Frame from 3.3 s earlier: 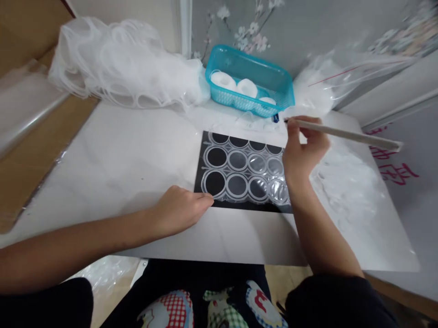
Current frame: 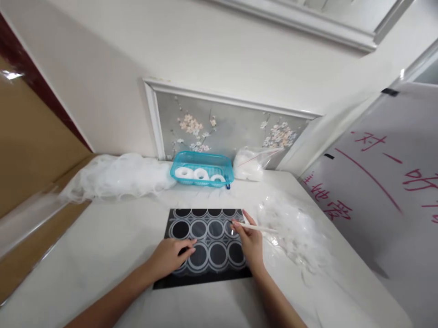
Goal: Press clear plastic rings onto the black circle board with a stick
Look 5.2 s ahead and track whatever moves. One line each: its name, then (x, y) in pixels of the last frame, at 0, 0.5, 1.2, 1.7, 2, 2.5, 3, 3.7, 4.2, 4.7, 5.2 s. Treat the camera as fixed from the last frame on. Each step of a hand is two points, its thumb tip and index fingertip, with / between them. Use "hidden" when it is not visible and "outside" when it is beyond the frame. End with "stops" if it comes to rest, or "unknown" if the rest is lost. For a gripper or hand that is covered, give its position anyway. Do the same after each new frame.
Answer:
white stick tool: (255, 228) (221, 223) (203, 249) (220, 242) (223, 245) (211, 281) (236, 225) (236, 228) (235, 228) (269, 203) (330, 222)
left hand: (193, 247)/(197, 247) (195, 251)/(197, 248) (195, 251)/(195, 252) (194, 262)/(196, 260) (190, 281)/(195, 283) (194, 281)/(196, 282) unknown
right hand: (235, 222)/(233, 217) (204, 232)/(205, 231) (204, 241)/(197, 241) (207, 256)/(205, 260) (208, 260)/(206, 263) (214, 256)/(204, 258) (227, 230)/(224, 231) (224, 235)/(220, 234) (225, 235)/(220, 234) (255, 203)/(251, 203) (308, 208)/(308, 210)

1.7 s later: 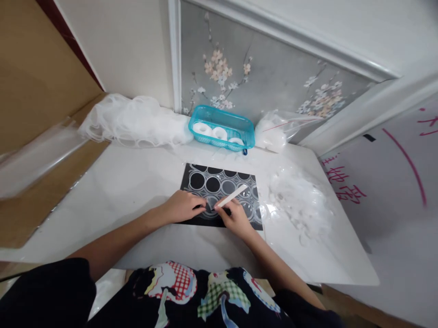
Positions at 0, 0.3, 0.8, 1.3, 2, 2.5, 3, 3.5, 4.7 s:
white stick tool: (231, 197) (232, 200) (218, 224) (247, 185) (246, 188) (245, 188) (286, 170) (343, 197) (253, 200)
left hand: (203, 209)/(205, 207) (199, 222)/(202, 224) (202, 222)/(203, 223) unknown
right hand: (217, 206)/(214, 208) (217, 209)/(214, 211) (222, 207)/(213, 207) (238, 188)/(233, 189) (234, 192)/(229, 191) (234, 192)/(229, 191) (271, 169)/(265, 168) (325, 181)/(322, 183) (236, 188)/(233, 184)

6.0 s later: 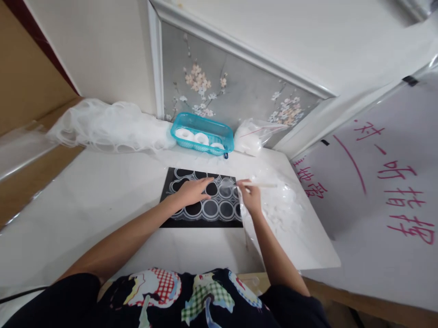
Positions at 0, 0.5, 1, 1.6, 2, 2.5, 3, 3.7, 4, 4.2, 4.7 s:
white stick tool: (257, 185) (262, 199) (245, 197) (263, 187) (258, 195) (260, 197) (252, 202) (264, 218) (273, 221) (279, 227) (265, 219)
left hand: (211, 196)/(214, 179) (224, 206)/(225, 184) (224, 207)/(226, 184) (227, 209)/(227, 180) (239, 205)/(238, 183) (240, 208)/(239, 181) (240, 208)/(238, 181) (239, 222)/(246, 193) stops
right hand: (241, 181)/(237, 183) (244, 190)/(238, 189) (230, 195)/(226, 195) (253, 183)/(247, 184) (243, 192)/(238, 193) (244, 193)/(239, 194) (242, 196)/(236, 195) (247, 211)/(242, 212) (257, 211)/(252, 210) (264, 213)/(258, 210) (249, 211)/(243, 212)

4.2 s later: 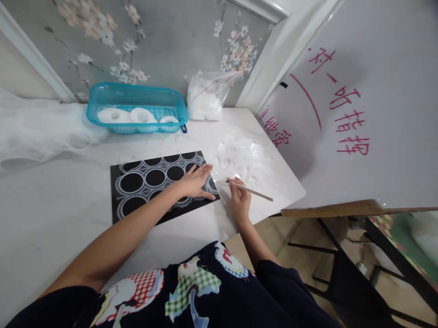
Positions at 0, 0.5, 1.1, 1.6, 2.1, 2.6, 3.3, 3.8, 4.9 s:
white stick tool: (250, 190) (236, 188) (264, 162) (221, 195) (219, 197) (245, 170) (203, 201) (202, 204) (195, 195)
left hand: (215, 198)/(212, 166) (215, 196)/(214, 166) (216, 198)/(214, 165) (197, 201)/(202, 175) (198, 203)/(201, 175) (196, 206)/(200, 173) (179, 210)/(183, 180) stops
right hand: (233, 183)/(228, 181) (219, 187)/(214, 189) (248, 159)/(242, 160) (201, 196)/(196, 198) (201, 197)/(197, 198) (228, 165)/(222, 164) (183, 205)/(180, 205) (184, 205)/(179, 205) (184, 196)/(181, 199)

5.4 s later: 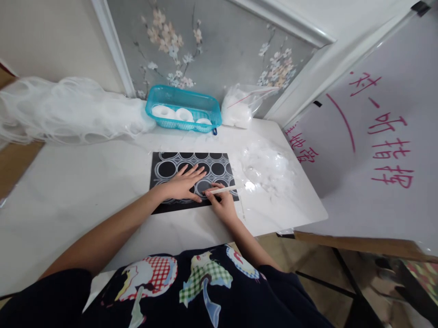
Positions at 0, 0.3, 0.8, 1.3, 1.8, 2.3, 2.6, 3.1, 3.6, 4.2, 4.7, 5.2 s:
white stick tool: (222, 190) (224, 190) (237, 168) (273, 175) (210, 166) (185, 164) (184, 166) (172, 189) (184, 180) (201, 168) (191, 188) (208, 162)
left hand: (201, 199)/(208, 173) (201, 199)/(208, 173) (202, 201)/(207, 171) (202, 202)/(207, 176) (176, 204)/(183, 174) (168, 190)/(166, 168) (167, 191)/(164, 167) (165, 184)/(163, 162) (170, 184)/(164, 156) (180, 185)/(180, 161) (181, 184)/(180, 161) (185, 182)/(182, 156)
right hand: (207, 192)/(203, 194) (208, 193)/(203, 193) (226, 168)/(219, 167) (261, 168)/(258, 168) (192, 170)/(189, 172) (166, 173)/(164, 176) (166, 175)/(164, 178) (166, 185)/(159, 185) unknown

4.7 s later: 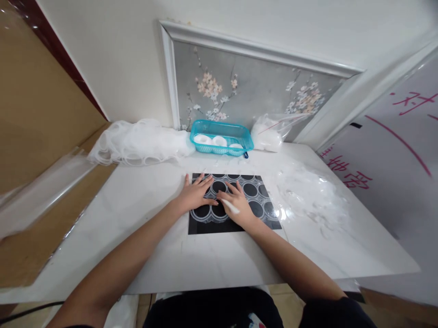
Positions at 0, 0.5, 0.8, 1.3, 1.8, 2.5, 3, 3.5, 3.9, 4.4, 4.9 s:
white stick tool: (229, 206) (247, 180) (250, 187) (250, 186) (249, 186) (247, 176) (259, 185) (259, 187) (260, 186) (254, 193) (288, 191)
translucent plastic sheet of rings: (231, 196) (227, 192) (231, 190) (230, 190) (230, 190) (230, 190) (229, 187) stops
left hand: (218, 202)/(217, 179) (223, 200)/(220, 174) (231, 197)/(232, 178) (231, 200)/(230, 178) unknown
right hand: (220, 199)/(214, 200) (236, 184)/(232, 188) (236, 187)/(232, 190) (234, 188)/(230, 191) (235, 188)/(230, 190) (250, 175)/(244, 173) (249, 186)/(245, 190) (249, 187)/(245, 188) (249, 187)/(245, 189) (246, 192)/(239, 193) (276, 184)/(270, 185)

